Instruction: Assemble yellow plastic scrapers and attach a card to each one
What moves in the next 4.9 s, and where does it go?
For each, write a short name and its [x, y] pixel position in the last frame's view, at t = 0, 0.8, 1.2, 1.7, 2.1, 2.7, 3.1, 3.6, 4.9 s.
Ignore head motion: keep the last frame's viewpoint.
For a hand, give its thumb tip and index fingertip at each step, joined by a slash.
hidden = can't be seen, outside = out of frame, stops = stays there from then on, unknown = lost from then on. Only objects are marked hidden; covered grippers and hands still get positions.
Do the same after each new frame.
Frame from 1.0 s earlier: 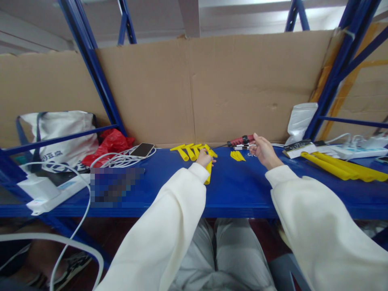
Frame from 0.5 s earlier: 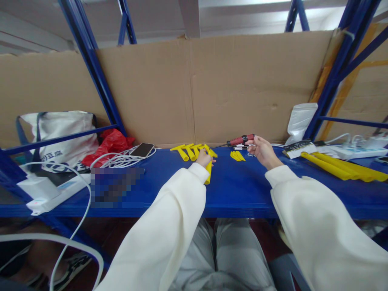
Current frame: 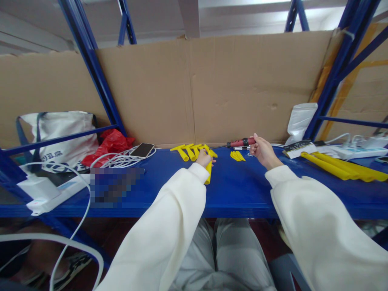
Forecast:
red and black screwdriver: [238, 143] [238, 143] [238, 141] [238, 143] [240, 145] [241, 146] [238, 150] [231, 158] [224, 164]
right hand: [251, 130]/[253, 139] [251, 130]/[253, 139] [249, 131]/[253, 140] [250, 131]/[255, 142] [250, 132]/[251, 141] [252, 140]/[250, 143] [249, 142]/[248, 147] [238, 151]/[239, 158] [231, 160]/[242, 164]

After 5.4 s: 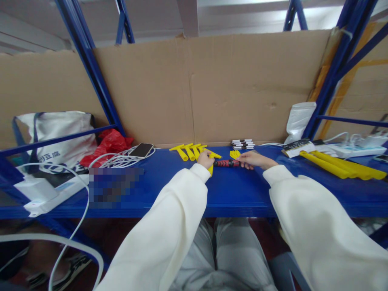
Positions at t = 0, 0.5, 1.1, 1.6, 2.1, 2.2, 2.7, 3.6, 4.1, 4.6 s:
black and white card sleeve: [242, 141] [242, 141] [242, 141] [239, 143] [238, 139] [236, 135] [225, 141] [213, 145] [213, 142] [221, 137]
left hand: [212, 159]/[213, 153] [210, 157]/[214, 155] [210, 158]/[213, 155] [213, 160]/[215, 155] [215, 160]/[214, 154] [214, 159]/[213, 154] [212, 156]/[214, 154] [205, 147]/[207, 145] [203, 146]/[208, 148] [214, 160]/[211, 154]
right hand: [232, 159]/[240, 164] [234, 159]/[241, 163] [242, 145]/[239, 140] [239, 143]/[235, 142] [237, 138]/[235, 139] [237, 135]/[234, 136] [230, 138]/[227, 139] [226, 142]/[223, 144] [223, 143]/[224, 149] [228, 139]/[229, 146]

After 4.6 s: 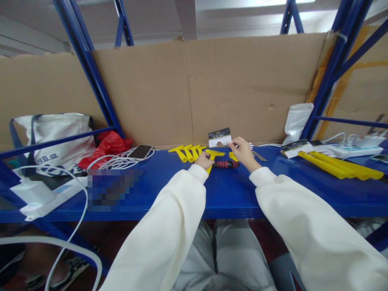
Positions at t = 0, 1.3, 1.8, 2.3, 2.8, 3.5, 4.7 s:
yellow plastic scraper: [211, 159] [193, 151] [203, 151] [220, 155] [225, 162] [226, 163] [229, 164]
black and white card sleeve: [220, 138] [216, 144] [215, 144] [213, 145] [215, 142] [217, 140] [212, 148]
left hand: [213, 161]/[210, 155] [190, 148]/[191, 145] [199, 144]/[200, 145] [210, 146]/[208, 145] [209, 146]/[210, 144] [209, 141]/[208, 142] [209, 152]/[202, 143]
right hand: [227, 140]/[228, 147] [227, 142]/[227, 146] [226, 143]/[225, 146] [223, 145]/[223, 148] [224, 142]/[225, 147] [226, 140]/[226, 145] [217, 156]/[221, 151]

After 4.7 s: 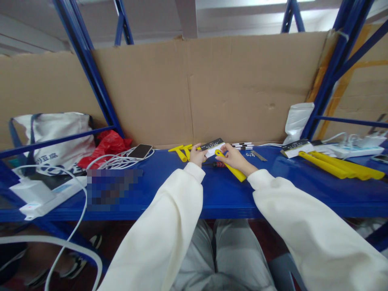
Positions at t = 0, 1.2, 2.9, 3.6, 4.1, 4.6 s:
yellow plastic scraper: [229, 164] [230, 164] [340, 162] [324, 157] stops
black and white card sleeve: [212, 148] [213, 147] [302, 145] stops
left hand: [209, 151]/[202, 142] [209, 151]/[203, 143] [209, 154]/[207, 150] [207, 159]/[207, 155] [206, 155]/[205, 149] [204, 148]/[201, 145]
right hand: [216, 156]/[220, 151] [219, 159]/[213, 156] [304, 151]/[298, 153] [246, 143]/[241, 143] [245, 148]/[240, 148] [243, 149]/[239, 149]

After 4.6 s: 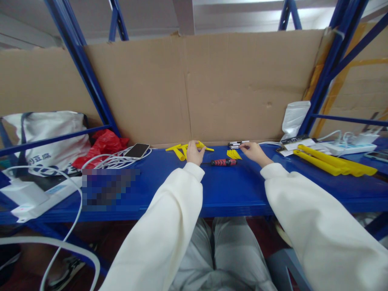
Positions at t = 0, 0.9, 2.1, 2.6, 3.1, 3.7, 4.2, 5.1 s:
yellow plastic scraper handle: [201, 148] [225, 146] [211, 153] stops
metal scraper blade: hidden hidden hidden [255, 154] [255, 152] [230, 143] [220, 148] [220, 147]
left hand: [201, 147]/[199, 144] [214, 150]/[211, 144] [213, 155]/[213, 153] [213, 156]/[212, 155] [213, 156]/[212, 155] [214, 157]/[213, 154] [215, 156]/[214, 154] [215, 156]/[217, 147]
right hand: [241, 148]/[236, 148] [242, 141]/[240, 139] [236, 149]/[231, 147] [248, 150]/[258, 152] [252, 151]/[260, 150] [231, 147]/[234, 149] [221, 152]/[226, 153] [220, 154]/[225, 156]

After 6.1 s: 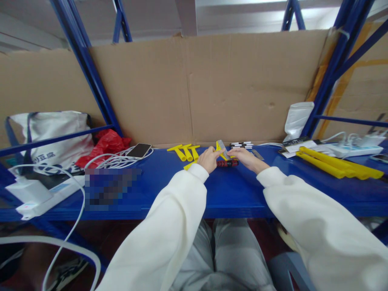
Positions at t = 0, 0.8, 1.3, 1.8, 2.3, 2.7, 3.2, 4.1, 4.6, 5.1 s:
small yellow clamp plate: [236, 155] [236, 155] [236, 155] [237, 155] [239, 155] [238, 154] [240, 150] [245, 151] [243, 151] [237, 151]
right hand: [225, 154]/[225, 155] [243, 154]/[241, 154] [239, 157]/[240, 159] [242, 157]/[241, 158] [245, 154]/[245, 155] [245, 156]/[243, 156] [246, 151]/[245, 151] [246, 143]/[246, 144] [243, 150]/[242, 145] [239, 153]/[240, 152]

